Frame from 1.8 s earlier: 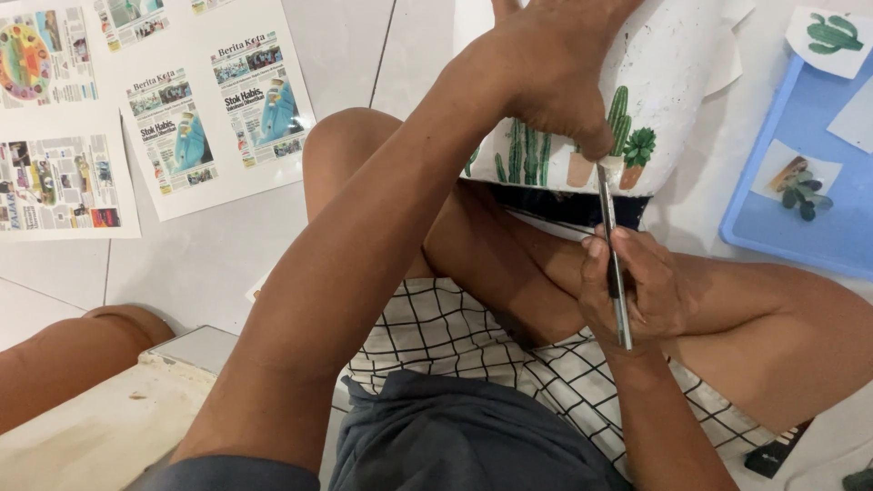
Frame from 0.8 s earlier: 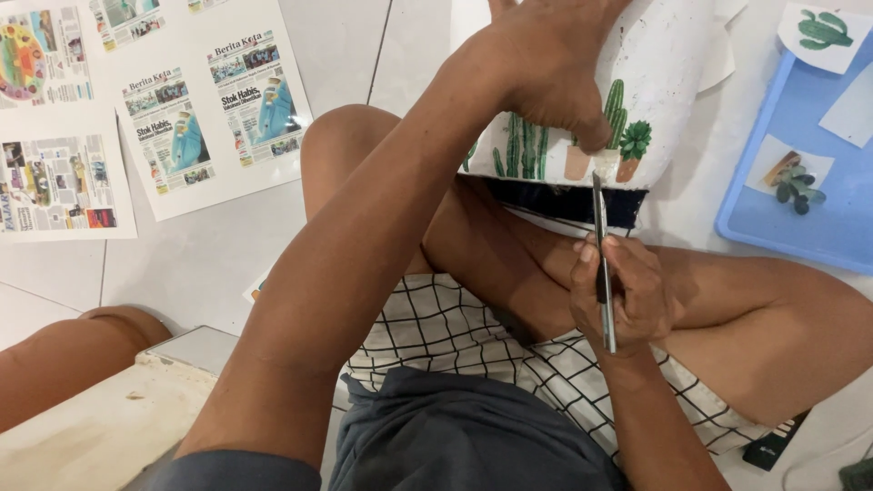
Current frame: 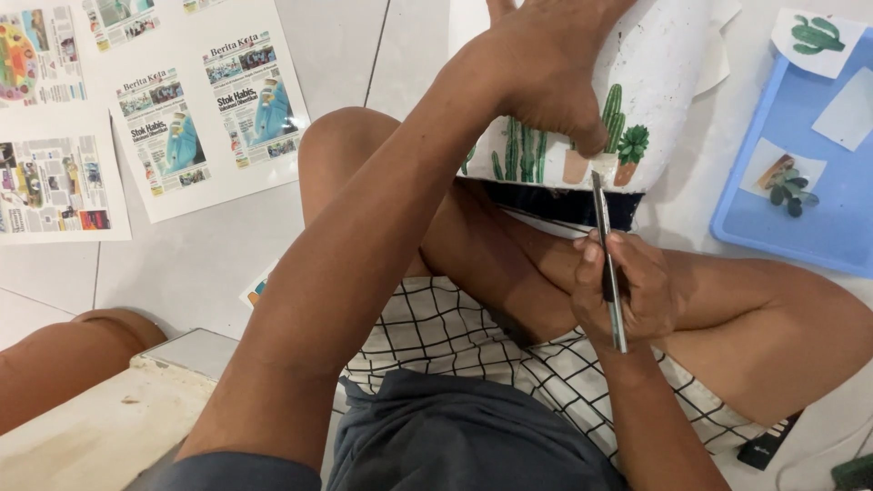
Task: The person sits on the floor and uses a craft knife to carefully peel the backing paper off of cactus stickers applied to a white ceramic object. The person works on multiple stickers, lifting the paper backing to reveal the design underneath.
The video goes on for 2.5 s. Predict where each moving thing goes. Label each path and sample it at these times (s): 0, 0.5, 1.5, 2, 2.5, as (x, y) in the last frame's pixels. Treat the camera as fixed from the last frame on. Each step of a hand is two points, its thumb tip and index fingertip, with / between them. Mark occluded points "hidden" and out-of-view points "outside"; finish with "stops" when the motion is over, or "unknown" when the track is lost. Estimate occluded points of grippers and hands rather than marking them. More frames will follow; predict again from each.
white pot with cactus stickers: (614, 60) (613, 62) (612, 62) (610, 65) (594, 44)
metal craft knife: (610, 262) (610, 265) (613, 266) (641, 281) (656, 296)
left hand: (593, 153)/(642, 1) (594, 152)/(641, 4) (593, 153)/(641, 7) (593, 157)/outside outside
right hand: (596, 248)/(611, 243) (598, 251)/(613, 248) (600, 249)/(615, 245) (629, 264)/(646, 260) (651, 287)/(664, 255)

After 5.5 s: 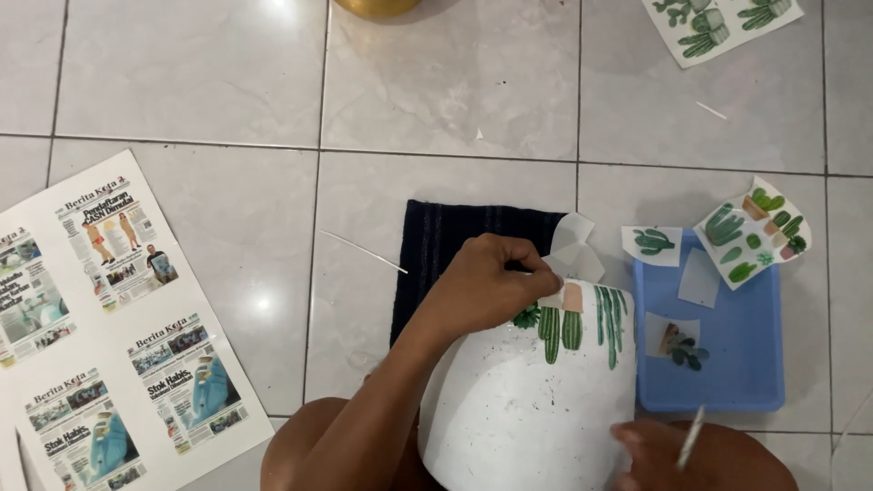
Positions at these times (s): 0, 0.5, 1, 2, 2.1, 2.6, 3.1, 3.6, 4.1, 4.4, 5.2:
white pot with cactus stickers: (529, 389) (528, 375) (523, 372) stops
metal craft knife: hidden (655, 418) (650, 402) (638, 393) (643, 397) (648, 396) (651, 395) (657, 398) (645, 388) (650, 391) (639, 379)
left hand: (554, 281)/(551, 296) (553, 282)/(550, 289) (550, 284)/(551, 282) stops

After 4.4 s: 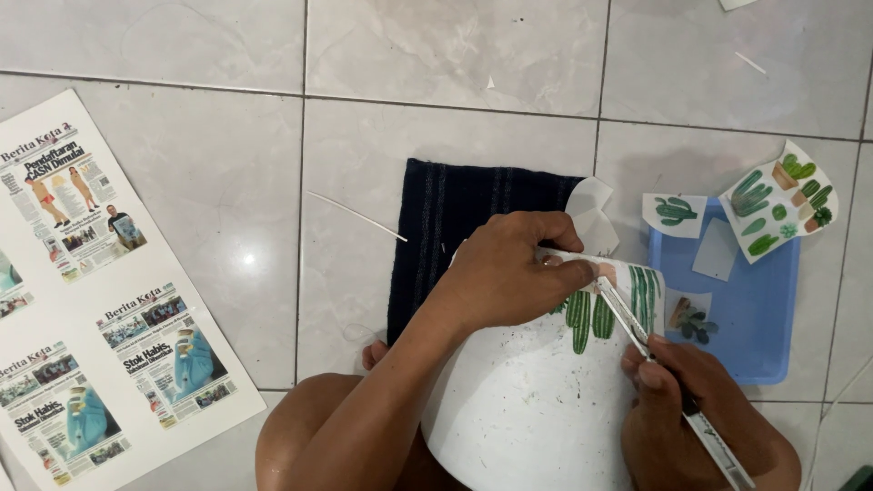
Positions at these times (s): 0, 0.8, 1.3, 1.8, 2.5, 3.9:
metal craft knife: (674, 383) (680, 384) (678, 385) (667, 384) (652, 374) (630, 372)
left hand: (595, 267)/(579, 268) (582, 261)/(579, 267) (585, 267)/(581, 260) (577, 267)/(581, 265) (573, 260)/(579, 269) (574, 258)/(576, 272)
right hand: (651, 380)/(659, 338) (660, 348)/(665, 344) (661, 352)/(658, 352) (645, 353)/(647, 354) (620, 358)/(633, 337) (601, 365)/(615, 333)

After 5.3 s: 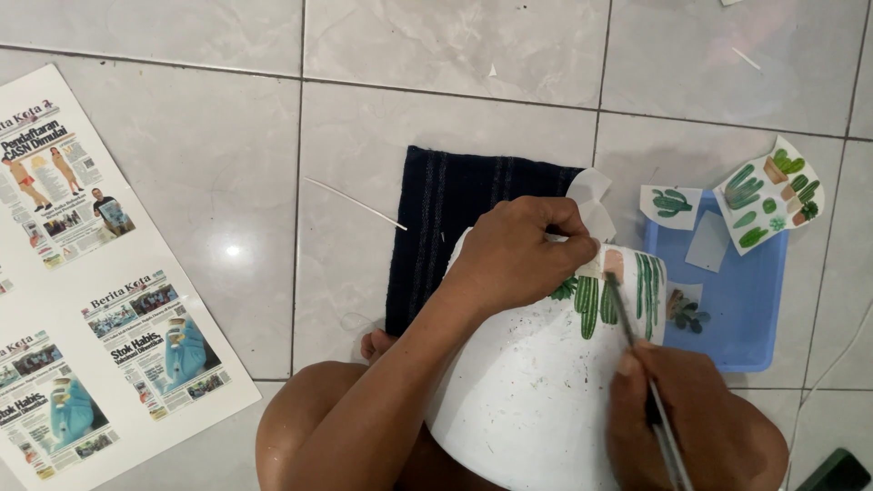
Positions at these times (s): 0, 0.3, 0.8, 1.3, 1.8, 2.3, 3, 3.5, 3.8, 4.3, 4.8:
white pot with cactus stickers: (540, 360) (542, 359) (542, 359) (541, 359) (543, 358) (543, 358) (543, 360) (541, 361) (535, 361) (567, 356) (584, 364)
metal craft knife: (648, 382) (685, 369) (673, 368) (668, 353) (689, 341) (693, 334) (701, 368) (695, 364) (704, 366) (749, 469) outside
left hand: (587, 244)/(580, 260) (587, 244)/(582, 260) (587, 243)/(580, 260) (587, 244)/(582, 261) (575, 224)/(546, 257) (588, 251)/(587, 256) (596, 246)/(582, 261) (606, 258)/(580, 257) (595, 230)/(588, 234) outside/(480, 475) (528, 367)/(489, 304)
right hand: (629, 359)/(636, 352) (658, 331)/(671, 324) (643, 332)/(655, 325) (638, 323)/(655, 308) (667, 295)/(672, 296) (666, 288)/(671, 290) (694, 345)/(697, 331) (686, 337)/(687, 329) (701, 351)/(709, 331) (756, 484)/(764, 439) outside/(773, 466)

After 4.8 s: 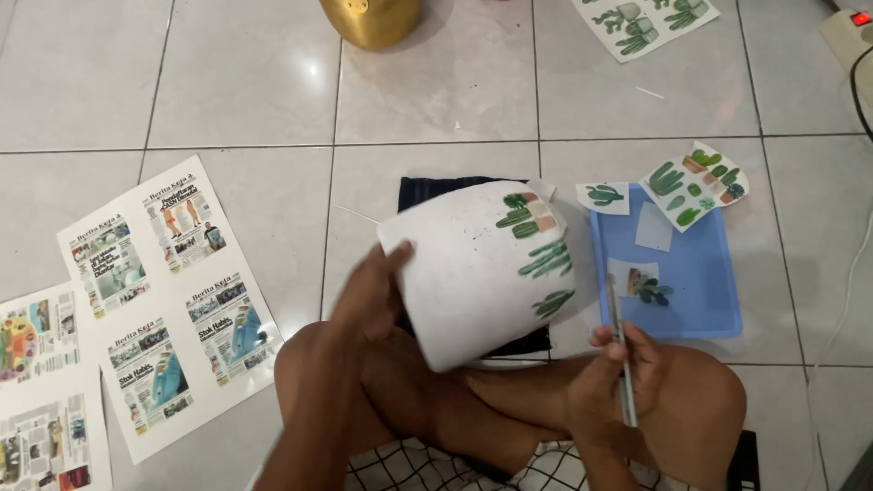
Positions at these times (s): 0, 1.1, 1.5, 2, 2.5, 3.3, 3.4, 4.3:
white pot with cactus stickers: (477, 270) (456, 263) (446, 270) (445, 273) (444, 275) stops
metal craft knife: (622, 349) (593, 397) (609, 378) (562, 384) (528, 377) (520, 372) stops
left hand: (409, 242)/(407, 235) (488, 238)/(458, 170) (481, 330)/(480, 218) (489, 339)/(474, 220) (490, 331)/(477, 222) (493, 331)/(480, 224) stops
right hand: (622, 347)/(630, 329) (595, 416)/(591, 379) (620, 394)/(620, 378) (562, 402)/(560, 388) (527, 390)/(534, 372) (522, 387)/(528, 372) stops

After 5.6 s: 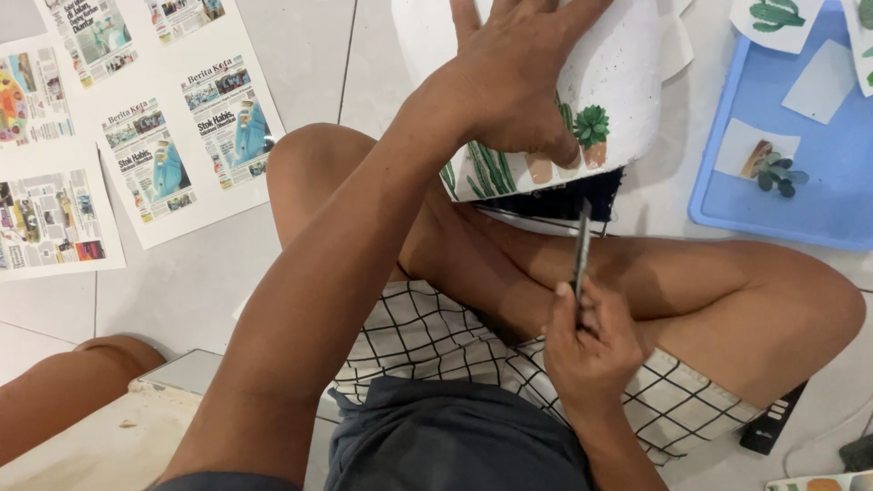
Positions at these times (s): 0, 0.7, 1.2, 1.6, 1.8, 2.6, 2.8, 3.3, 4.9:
metal craft knife: (581, 266) (614, 222) (611, 220) (610, 219) (611, 220) (608, 220) (607, 221) (607, 225) (621, 256)
left hand: (575, 164)/outside (570, 170)/outside (571, 172)/outside (572, 173)/outside (572, 170)/outside (583, 161)/outside (581, 162)/outside (585, 161)/outside (576, 159)/(606, 7)
right hand: (568, 283)/(578, 275) (615, 229)/(621, 219) (611, 229)/(619, 217) (611, 228)/(616, 218) (612, 227)/(618, 218) (609, 229)/(615, 220) (606, 230)/(616, 221) (608, 233)/(613, 227) (623, 262)/(635, 252)

